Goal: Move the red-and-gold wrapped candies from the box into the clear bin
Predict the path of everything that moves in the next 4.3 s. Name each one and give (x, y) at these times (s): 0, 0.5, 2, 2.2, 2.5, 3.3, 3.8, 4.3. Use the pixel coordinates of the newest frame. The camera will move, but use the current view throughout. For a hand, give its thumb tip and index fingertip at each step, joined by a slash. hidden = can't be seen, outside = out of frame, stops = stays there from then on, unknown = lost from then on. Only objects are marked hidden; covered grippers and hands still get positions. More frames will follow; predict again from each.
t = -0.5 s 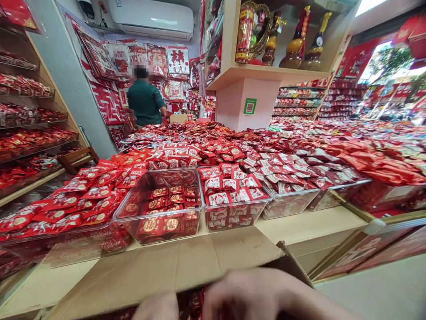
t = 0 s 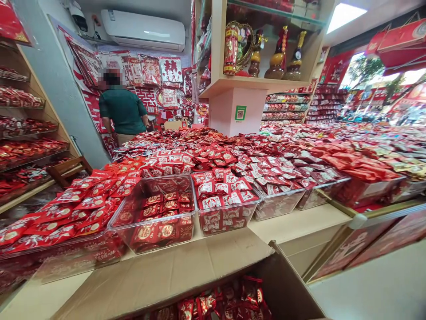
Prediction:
red-and-gold wrapped candy: hidden hidden outside outside outside (150, 202) hidden hidden

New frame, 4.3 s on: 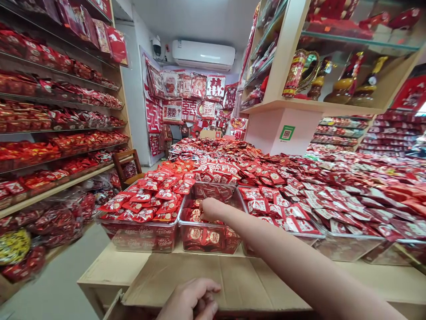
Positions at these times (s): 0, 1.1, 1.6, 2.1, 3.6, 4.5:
red-and-gold wrapped candy: hidden hidden hidden outside (209, 193) hidden

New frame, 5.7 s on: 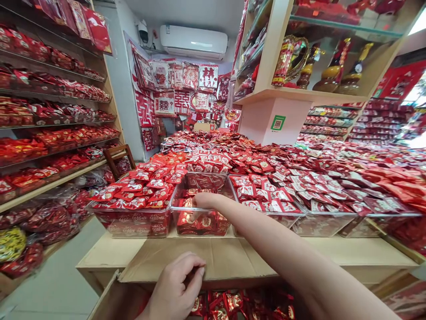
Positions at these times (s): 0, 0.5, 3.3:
left hand: (203, 268)/(206, 272) (202, 268)/(206, 272) (219, 276)/(205, 249)
right hand: (192, 226)/(197, 220) (186, 221)/(190, 214) (224, 289)/(216, 276)

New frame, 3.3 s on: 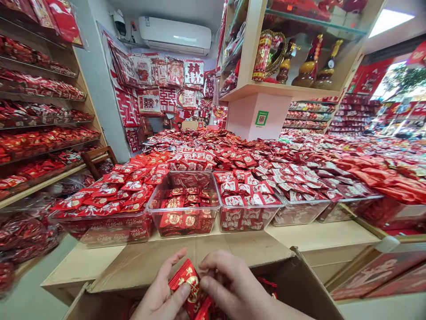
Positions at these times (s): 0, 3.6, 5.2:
red-and-gold wrapped candy: (186, 284) (175, 312) (178, 297)
left hand: (193, 279)/(185, 250) (194, 304)/(197, 318) (170, 261)/(192, 254)
right hand: (200, 291)/(193, 278) outside unknown

